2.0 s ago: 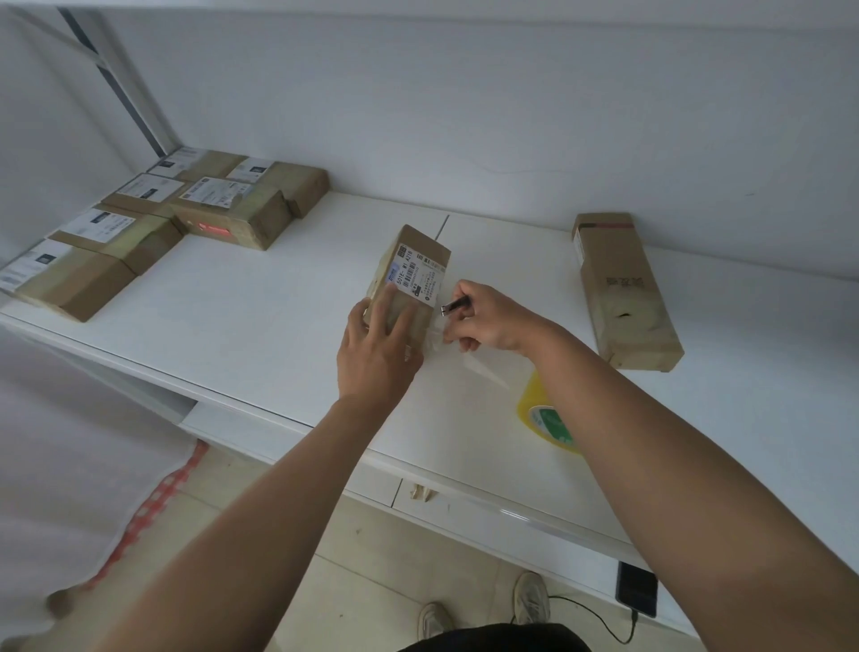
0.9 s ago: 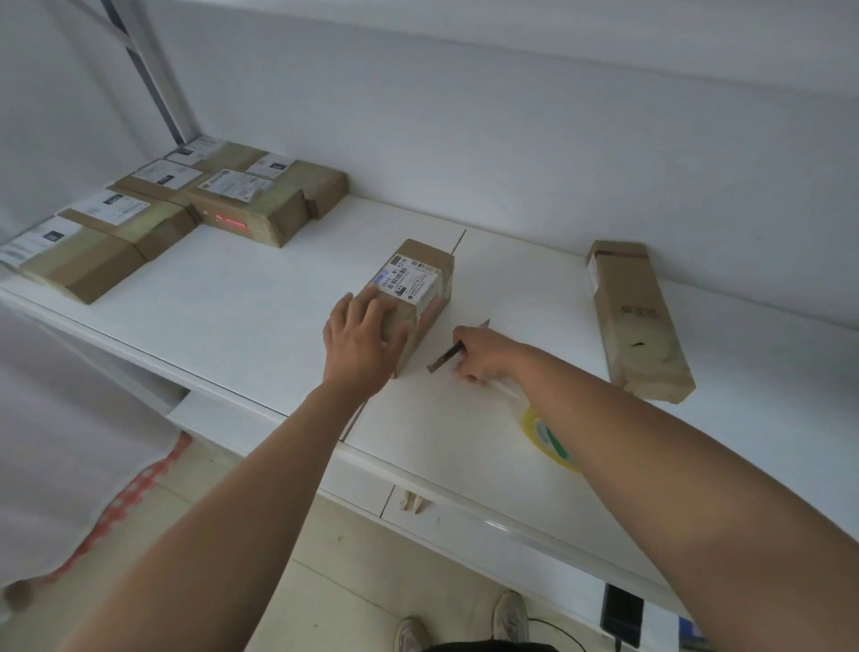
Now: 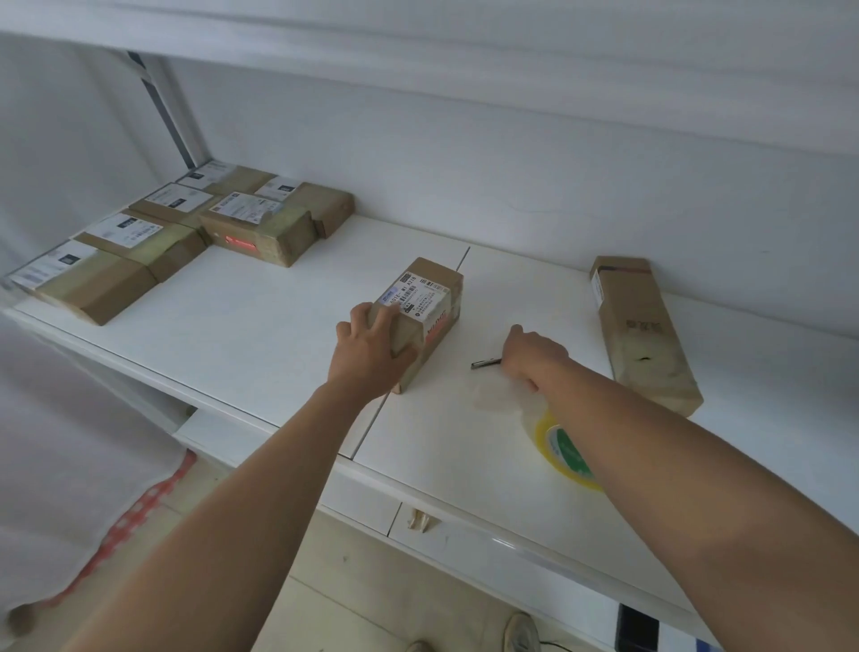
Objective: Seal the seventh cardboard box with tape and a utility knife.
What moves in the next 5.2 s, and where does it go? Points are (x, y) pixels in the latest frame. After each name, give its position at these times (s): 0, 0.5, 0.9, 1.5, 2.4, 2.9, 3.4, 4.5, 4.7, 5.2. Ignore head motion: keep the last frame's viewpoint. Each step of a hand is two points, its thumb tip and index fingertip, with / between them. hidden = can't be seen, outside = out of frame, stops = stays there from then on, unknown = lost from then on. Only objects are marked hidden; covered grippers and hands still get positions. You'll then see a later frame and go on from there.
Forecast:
small cardboard box with white and red labels: (419, 312) (413, 297) (427, 311) (423, 339) (244, 342) (213, 329) (201, 292) (173, 251) (191, 252) (209, 263)
slim metal utility knife: (497, 360) (518, 357) stops
left hand: (415, 346)/(395, 305) (389, 330)/(400, 315) (435, 351)/(425, 323) (438, 359)/(423, 359) (179, 370)/(234, 362) (148, 344)/(197, 338) (146, 277)/(161, 319) (111, 231)/(142, 247) (135, 235)/(173, 251) (158, 254)/(173, 240)
right hand: (523, 361)/(520, 345) (453, 278)/(419, 299) (442, 325)/(430, 322) (472, 343)/(466, 331) (262, 330)/(232, 348) (244, 313)/(207, 333) (233, 274)/(232, 300) (161, 230)/(175, 255) (177, 219)/(193, 251) (187, 261)/(221, 261)

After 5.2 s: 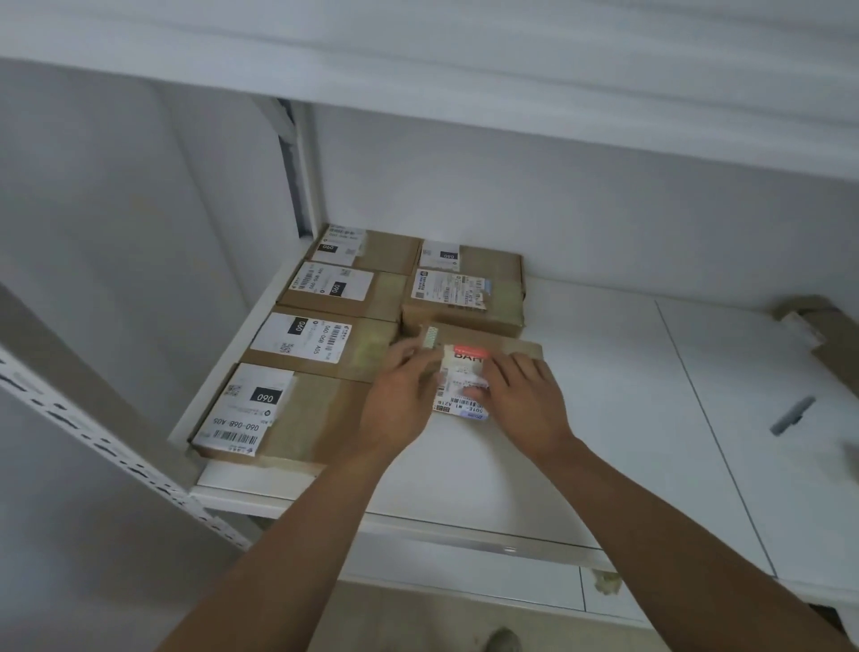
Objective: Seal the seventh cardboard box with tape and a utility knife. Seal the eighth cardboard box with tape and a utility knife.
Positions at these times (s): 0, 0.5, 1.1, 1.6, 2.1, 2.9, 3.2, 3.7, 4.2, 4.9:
small cardboard box with white and red labels: (470, 370) (454, 356) stops
long narrow cardboard box: (824, 339) (824, 339) (824, 339) (824, 339) (838, 364) (848, 331) (830, 330) (735, 433) (737, 441) (758, 392)
slim metal utility knife: (793, 415) (793, 415) (793, 415) (793, 415) (793, 412) (742, 425) (711, 422) (665, 441) (676, 446) (676, 446)
left hand: (440, 375)/(442, 352) (427, 357)/(410, 347) (659, 381)/(635, 361) outside/(847, 436) (780, 424)/(771, 418) (743, 460)/(724, 460) (722, 462)/(703, 466) (683, 479)/(666, 491) (841, 487)/(776, 456) (778, 434)/(765, 405)
right hand: (470, 377)/(494, 366) (473, 400)/(467, 361) (713, 398)/(704, 364) outside outside outside outside (831, 534)/(827, 472) outside outside

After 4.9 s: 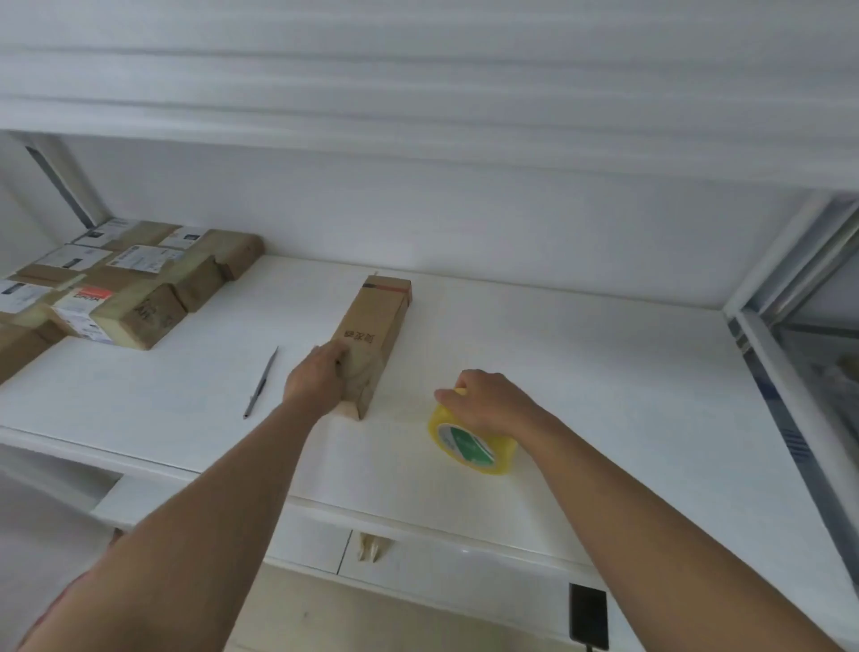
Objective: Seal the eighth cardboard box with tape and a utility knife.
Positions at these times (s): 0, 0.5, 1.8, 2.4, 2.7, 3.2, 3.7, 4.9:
long narrow cardboard box: (366, 340) (441, 338) (452, 341) stops
yellowish roll of clear packing tape: (472, 434) (471, 434) (471, 434) (470, 435) (471, 433) (470, 435) (474, 436) (496, 436)
left hand: (328, 369)/(348, 348) (383, 353)/(398, 322) (390, 364)/(400, 326) (389, 362)/(400, 330) (380, 356)/(398, 343) (375, 401)/(385, 399) (349, 400)/(359, 406) (256, 398)/(235, 399)
right hand: (438, 389)/(458, 396) (435, 387)/(454, 393) (442, 393)/(470, 410) (443, 392)/(470, 411) (443, 392)/(472, 410) (440, 393)/(469, 413) (444, 395)/(473, 412) (374, 391)/(376, 395)

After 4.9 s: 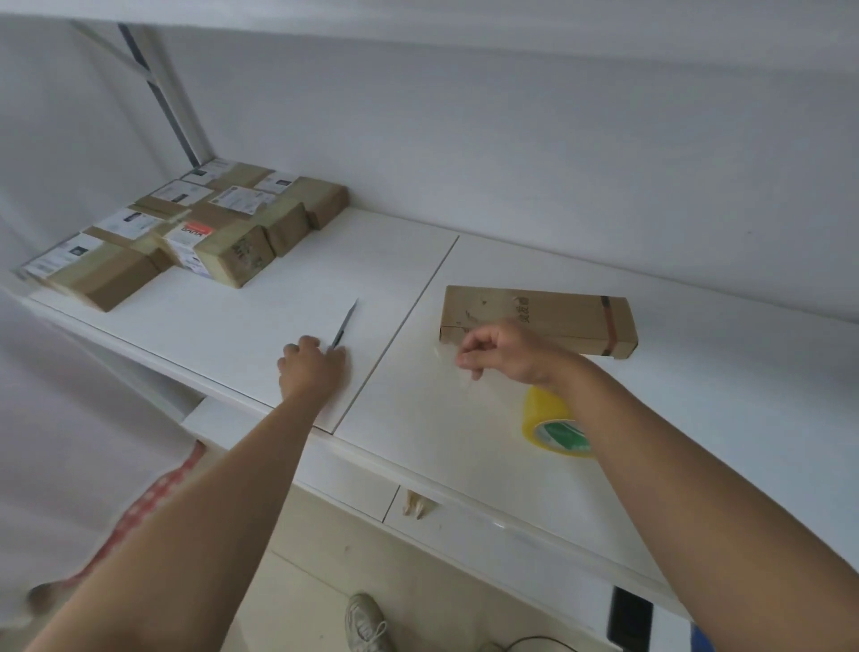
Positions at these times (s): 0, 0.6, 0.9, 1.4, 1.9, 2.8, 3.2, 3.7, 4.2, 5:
slim metal utility knife: (341, 331) (449, 298) (475, 312) (482, 310) (566, 302) (540, 326) (540, 320) (541, 330) (549, 334) (476, 375)
left hand: (335, 349)/(314, 347) (436, 349)/(439, 354) (445, 353)/(453, 360) (449, 348)/(452, 360) (479, 363)/(472, 337) (473, 369)/(476, 376) (470, 366)/(468, 378) (477, 366)/(477, 378) (476, 367)/(478, 377) (411, 372)/(412, 369)
right hand: (456, 361)/(457, 366) (443, 361)/(468, 361) (450, 360)/(479, 359) (483, 346)/(462, 309) (554, 295)/(555, 301) (530, 325)/(527, 337) (531, 320)/(529, 330) (529, 330)/(530, 342) (528, 330)/(532, 338) (477, 379)/(466, 375)

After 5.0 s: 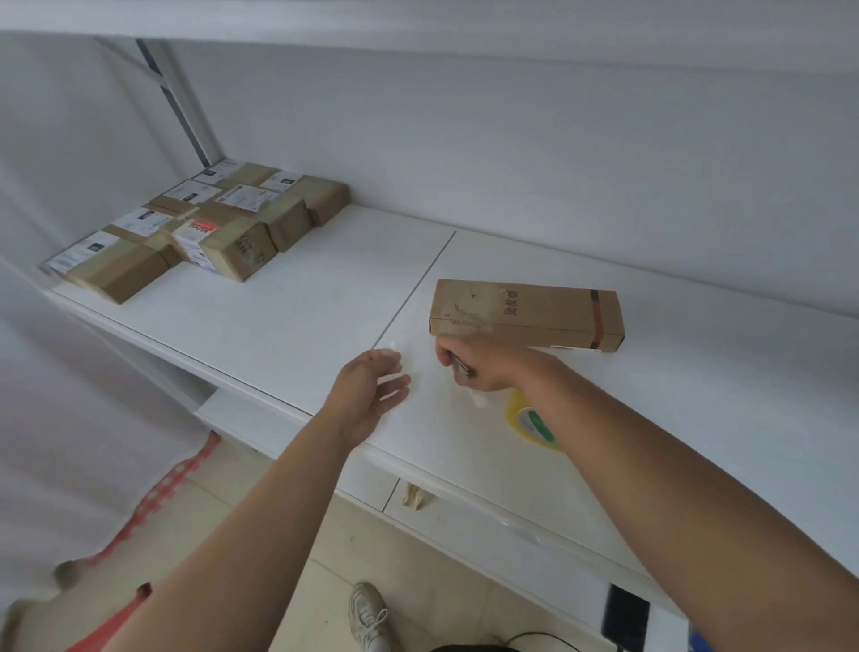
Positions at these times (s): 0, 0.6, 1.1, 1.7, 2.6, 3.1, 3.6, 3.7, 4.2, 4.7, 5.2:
long narrow cardboard box: (526, 315) (526, 315) (526, 315) (526, 315) (526, 315) (526, 315) (526, 315) (526, 315) (526, 315) (527, 310) (519, 296)
slim metal utility knife: (460, 364) (449, 366) (432, 396) (426, 383) stops
left hand: (397, 361)/(398, 359) (430, 370)/(434, 368) (375, 335)/(374, 332) (440, 311)/(434, 307) (457, 309)/(462, 295) (456, 316)/(466, 282) (458, 323)/(482, 292) (460, 323)/(484, 290) (465, 323)/(490, 290) (483, 320)/(494, 287) (495, 324)/(488, 310)
right hand: (462, 369)/(451, 365) (453, 385)/(451, 366) (450, 393)/(434, 393) (452, 304)/(451, 308) (499, 289)/(492, 298) (498, 297)/(495, 306) (505, 293)/(507, 291) (509, 293)/(508, 289) (489, 311)/(494, 327) (496, 362)/(520, 370) (508, 355)/(543, 371)

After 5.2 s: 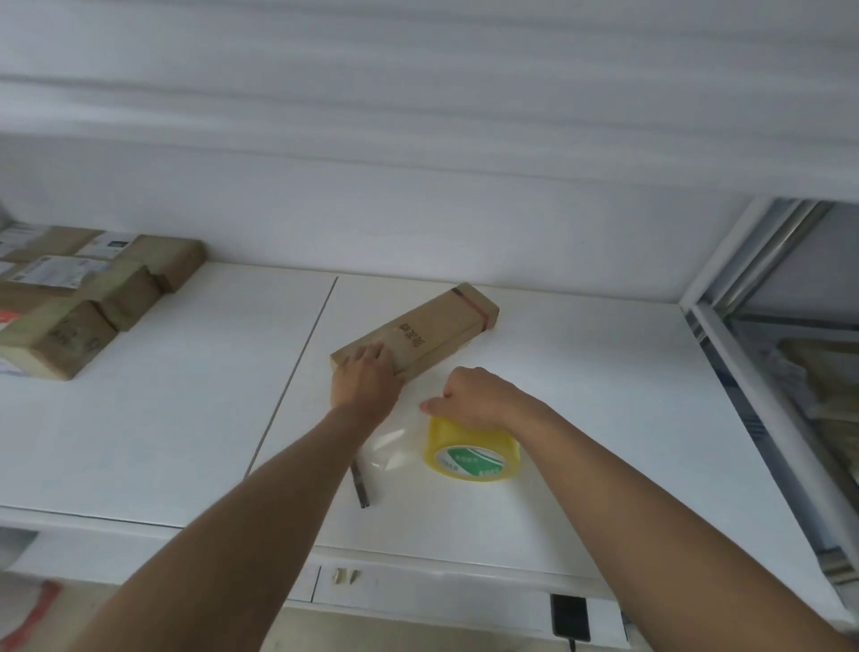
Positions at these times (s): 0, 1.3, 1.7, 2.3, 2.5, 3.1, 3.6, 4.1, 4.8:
yellowish roll of clear packing tape: (472, 445) (471, 446) (471, 447) (482, 447) (481, 447) (487, 447) (500, 399) (484, 351) (494, 360)
left hand: (398, 368)/(388, 355) (364, 404)/(378, 410) (328, 447)/(336, 429) (368, 434)/(395, 428) (389, 433)/(414, 439) (389, 431)/(396, 426) (400, 378)/(402, 379) (387, 333)/(383, 336) (396, 334)/(389, 339)
right hand: (420, 400)/(457, 408) (428, 410)/(466, 423) (429, 411)/(466, 419) (449, 408)/(488, 417) (448, 407)/(485, 420) (452, 406)/(500, 411) (478, 376)/(506, 392) (465, 360)/(466, 316) (467, 355)/(470, 314)

